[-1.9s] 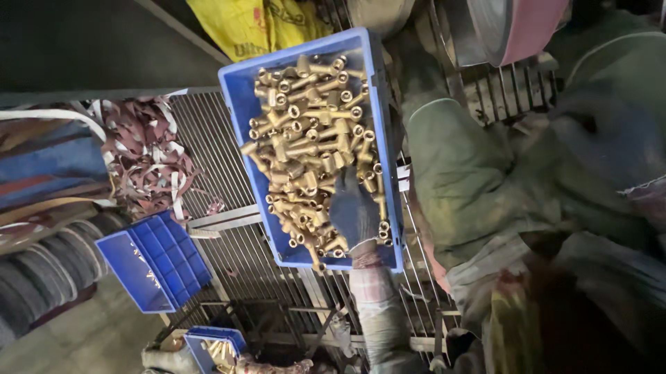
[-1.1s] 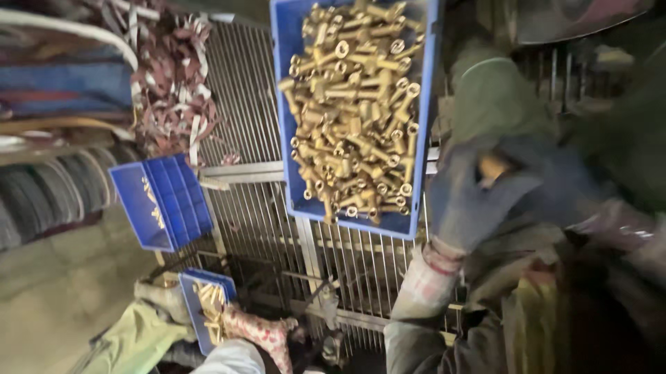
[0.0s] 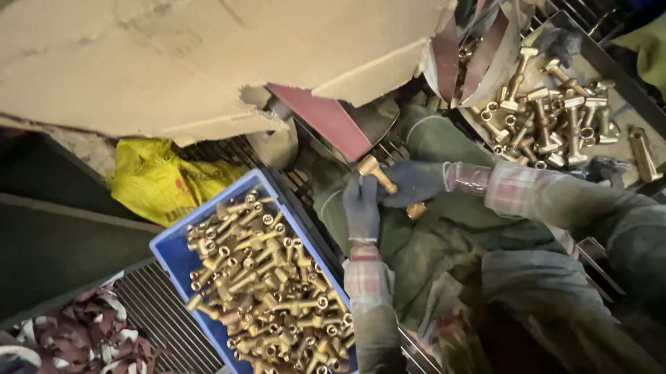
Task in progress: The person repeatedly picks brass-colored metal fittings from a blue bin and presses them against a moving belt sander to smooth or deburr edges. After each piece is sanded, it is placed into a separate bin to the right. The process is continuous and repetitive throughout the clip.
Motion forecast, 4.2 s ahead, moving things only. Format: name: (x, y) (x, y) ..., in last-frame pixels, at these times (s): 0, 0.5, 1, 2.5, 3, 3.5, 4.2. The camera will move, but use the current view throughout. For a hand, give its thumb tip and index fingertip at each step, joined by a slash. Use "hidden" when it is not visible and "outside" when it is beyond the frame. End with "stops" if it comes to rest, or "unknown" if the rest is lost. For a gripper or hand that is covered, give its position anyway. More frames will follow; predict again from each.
brass fitting with two T-shaped ends: (393, 189) (387, 180) (388, 181) (381, 171) (386, 184) (377, 172) (384, 180)
left hand: (370, 178)/(374, 182) (365, 163)/(369, 164) (368, 166)/(370, 166) (367, 160)/(372, 158) (365, 170)/(369, 173) (361, 159)/(368, 160) (362, 168)/(368, 170)
right hand: (386, 206)/(383, 195) (384, 190)/(391, 187) (380, 194)/(383, 188) (370, 176)/(373, 178) (379, 196)/(381, 188) (364, 173)/(363, 175) (375, 190)/(382, 188)

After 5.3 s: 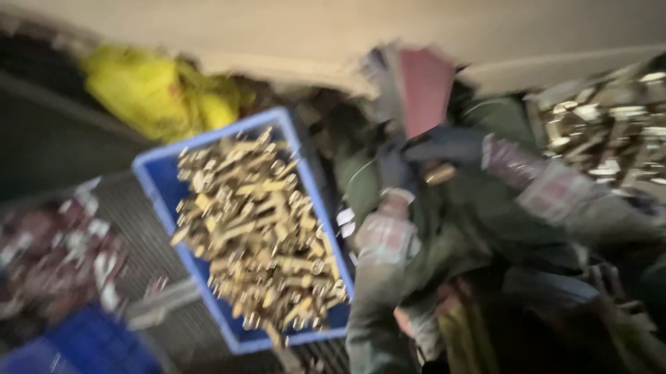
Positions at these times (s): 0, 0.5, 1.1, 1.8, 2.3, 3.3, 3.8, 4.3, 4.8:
brass fitting with two T-shaped ends: (429, 159) (477, 226) (449, 181) (441, 155) (445, 174) (448, 171) (439, 150) (446, 171) (438, 141)
left hand: (409, 145)/(411, 139) (444, 216)/(429, 190) (426, 159)/(423, 153) (415, 130)/(425, 128) (423, 148)/(427, 149) (427, 147)/(427, 146) (420, 130)/(429, 126) (427, 145)/(426, 150) (431, 138)/(432, 133)
right hand: (417, 157)/(411, 159) (469, 231)/(459, 211) (435, 202)/(441, 184) (423, 154)/(429, 156) (432, 187)/(441, 175) (435, 186)/(445, 174) (428, 153)/(427, 160) (436, 186)/(441, 173) (429, 149)/(432, 160)

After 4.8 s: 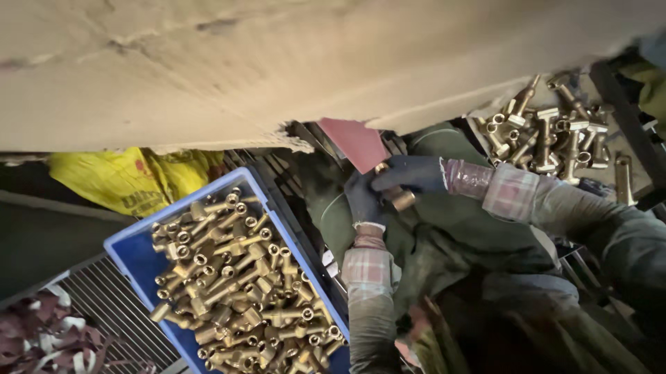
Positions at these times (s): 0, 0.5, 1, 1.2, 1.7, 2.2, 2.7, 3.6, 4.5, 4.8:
brass fitting with two T-shaped ends: (388, 180) (448, 274) (436, 258) (455, 234) (403, 142) (404, 152) (405, 140) (435, 193) (397, 153) (396, 148)
left hand: (382, 178)/(381, 174) (429, 293)/(415, 253) (448, 300)/(419, 268) (424, 276)/(402, 248) (390, 182)/(393, 177) (388, 173)/(389, 174) (386, 172)/(388, 177) (406, 228)/(404, 220) (385, 172)/(390, 182) (388, 173)/(390, 175)
right hand: (380, 189)/(387, 198) (455, 290)/(430, 270) (438, 251)/(401, 252) (447, 251)/(428, 232) (396, 154)/(392, 150) (394, 148)/(386, 137) (395, 149)/(387, 148) (427, 200)/(418, 201) (392, 146)/(385, 132) (393, 143)/(390, 141)

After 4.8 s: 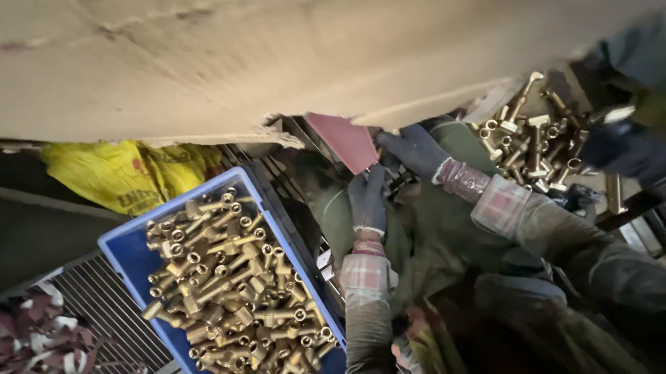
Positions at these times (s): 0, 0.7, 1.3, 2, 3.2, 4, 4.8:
brass fitting with two T-shaped ends: (388, 148) (424, 228) (390, 201) (384, 200) (380, 193) (388, 203) (391, 200)
left hand: (380, 171)/(382, 173) (385, 238)/(382, 224) (369, 185)/(373, 184) (364, 185)/(370, 189) (361, 178)/(366, 185) (367, 189)/(370, 185) (372, 186)/(373, 184)
right hand: (385, 143)/(382, 141) (412, 244)/(412, 228) (384, 213)/(385, 206) (378, 215)/(386, 210) (373, 204)/(382, 199) (384, 219)/(387, 212) (386, 214)/(388, 205)

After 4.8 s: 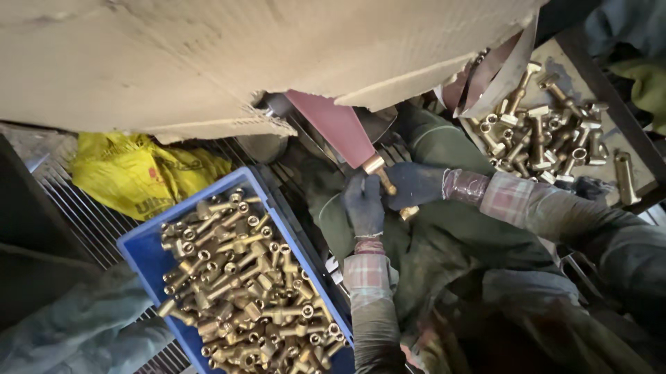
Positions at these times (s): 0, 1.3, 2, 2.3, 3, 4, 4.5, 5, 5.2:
brass fitting with two T-shaped ends: (391, 190) (430, 274) (391, 195) (385, 180) (388, 196) (386, 197) (379, 183) (381, 189) (374, 179)
left hand: (372, 177)/(373, 176) (400, 259)/(387, 235) (369, 175)/(373, 176) (369, 169)/(373, 172) (366, 179)/(366, 175) (364, 178)/(368, 182) (360, 170)/(366, 174) (359, 176)/(365, 182) (358, 169)/(367, 171)
right hand: (387, 204)/(388, 196) (425, 278)/(414, 272) (383, 213)/(384, 199) (376, 194)/(385, 198) (381, 213)/(378, 198) (378, 214)/(381, 204) (371, 196)/(375, 199) (375, 208)/(381, 201) (365, 183)/(368, 188)

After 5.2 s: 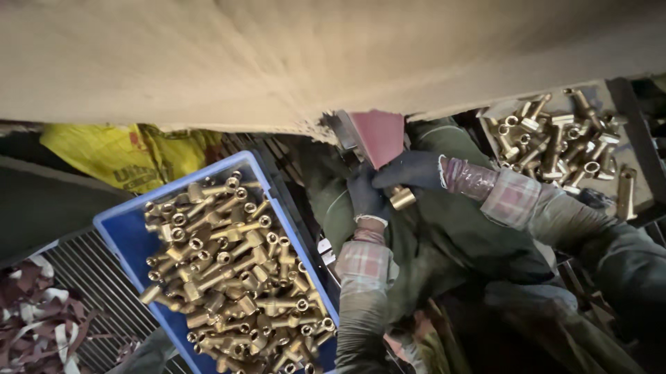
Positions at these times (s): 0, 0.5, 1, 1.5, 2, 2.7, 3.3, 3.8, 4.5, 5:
brass fitting with two T-shaped ends: (389, 179) (438, 242) (420, 279) (443, 177) (406, 147) (405, 143) (451, 218) (411, 143) (411, 150) (465, 195)
left hand: (372, 166)/(380, 168) (376, 235)/(377, 221) (437, 292)/(420, 268) (414, 220)/(414, 203) (393, 164)/(393, 164) (398, 166)/(396, 164) (407, 242)/(410, 239) (398, 172)/(401, 176) (392, 167)/(392, 172) (427, 227)/(414, 201)
right hand: (381, 185)/(382, 188) (434, 269)/(426, 249) (422, 248)/(416, 231) (433, 197)/(418, 185) (404, 143)/(393, 132) (403, 141)/(396, 130) (461, 236)/(435, 211) (407, 146)/(401, 139) (406, 143)/(401, 141) (460, 217)/(444, 195)

